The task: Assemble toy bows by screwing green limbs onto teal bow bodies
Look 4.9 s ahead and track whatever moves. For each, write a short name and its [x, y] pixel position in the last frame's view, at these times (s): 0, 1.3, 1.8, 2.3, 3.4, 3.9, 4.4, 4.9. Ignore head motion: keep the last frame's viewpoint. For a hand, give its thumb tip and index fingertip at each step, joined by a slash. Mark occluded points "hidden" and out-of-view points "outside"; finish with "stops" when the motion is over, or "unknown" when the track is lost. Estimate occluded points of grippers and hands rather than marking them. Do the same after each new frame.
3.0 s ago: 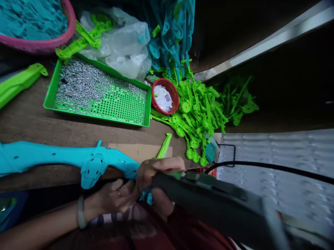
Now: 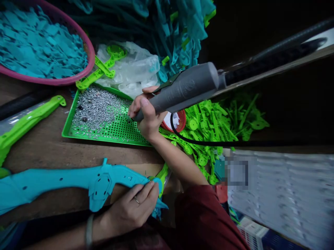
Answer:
grey electric screwdriver: [180, 90] hidden outside outside [212, 88] stops
teal toy bow with green limbs: [101, 182] [104, 185] [104, 187] [109, 189] [107, 245] [97, 229] [113, 208] [66, 242]
left hand: [152, 205]/[160, 191] [149, 209]/[162, 200] [149, 207]/[165, 203] [147, 213]/[166, 209] outside/[156, 245] [163, 246]/[154, 228] outside outside
right hand: [141, 98]/[143, 91] outside/[264, 248] outside outside/[190, 225] [179, 245]/[173, 217] [164, 245]/[166, 211] [165, 241]/[159, 219] [52, 244]/[9, 234]

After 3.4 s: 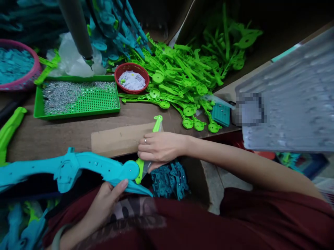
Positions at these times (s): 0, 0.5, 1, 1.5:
teal toy bow with green limbs: [68, 167] [59, 158] [77, 151] [43, 168]
left hand: [128, 179]/[133, 180] [121, 169]/[128, 168] [4, 200]/[18, 189] outside/[17, 191]
right hand: [146, 173]/[144, 158] [133, 175]/[138, 156] [117, 163]/[113, 151] [49, 180]/[16, 168]

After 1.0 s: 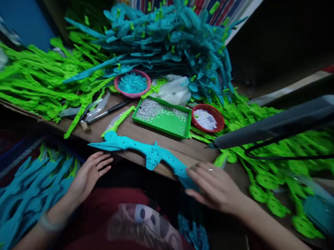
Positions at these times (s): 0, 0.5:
teal toy bow with green limbs: [153, 154] [132, 153]
right hand: [187, 188]/[184, 174] [123, 162]/[116, 143]

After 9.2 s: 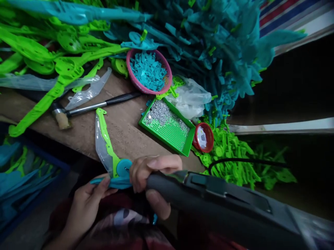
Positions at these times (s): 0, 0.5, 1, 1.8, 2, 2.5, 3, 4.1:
grey electric screwdriver: [224, 205] [263, 170] [204, 118] [179, 229] [167, 231] [246, 112] [308, 148] [308, 148]
teal toy bow with green limbs: [149, 186] [164, 184] [153, 184] [130, 185] [136, 184] [164, 189] [171, 192] [173, 186]
right hand: [145, 204]/[153, 173] [172, 144]/[163, 136] [175, 113]/[178, 107] outside/[102, 217] outside/[96, 232] [235, 135]/[208, 115] [207, 238]/[213, 216] [199, 211]/[200, 198]

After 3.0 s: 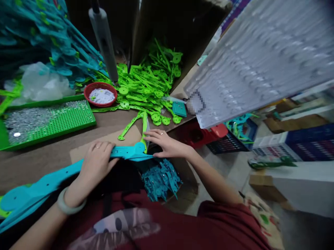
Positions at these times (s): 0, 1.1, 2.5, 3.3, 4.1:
teal toy bow with green limbs: [91, 163] [79, 161] [69, 162] [69, 173] [87, 184]
left hand: [118, 155]/[115, 146] [107, 158]/[95, 151] [114, 159]/[120, 155] [90, 189]/[71, 170] [99, 186]/[98, 175]
right hand: [154, 154]/[144, 138] [142, 144]/[137, 137] [134, 156]/[130, 149] outside outside

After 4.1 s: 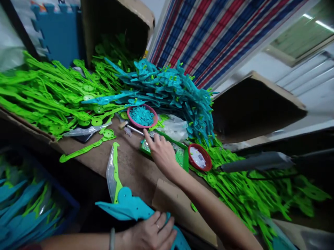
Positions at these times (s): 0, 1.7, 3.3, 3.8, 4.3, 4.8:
teal toy bow with green limbs: [159, 224] [162, 208] [173, 206] [167, 199] [172, 201] [172, 205]
small hammer with black handle: [137, 130] [168, 198] [194, 188] [197, 189] stops
left hand: [170, 243]/[176, 232] [171, 226]/[177, 206] [175, 228]/[180, 209] [177, 208]/[181, 200] [189, 221]/[183, 197] [186, 219]/[183, 199]
right hand: [153, 145]/[145, 131] [193, 244]/[183, 212] [216, 202]/[210, 189] [199, 153]/[198, 152] [223, 171]/[216, 170] [204, 230]/[197, 228]

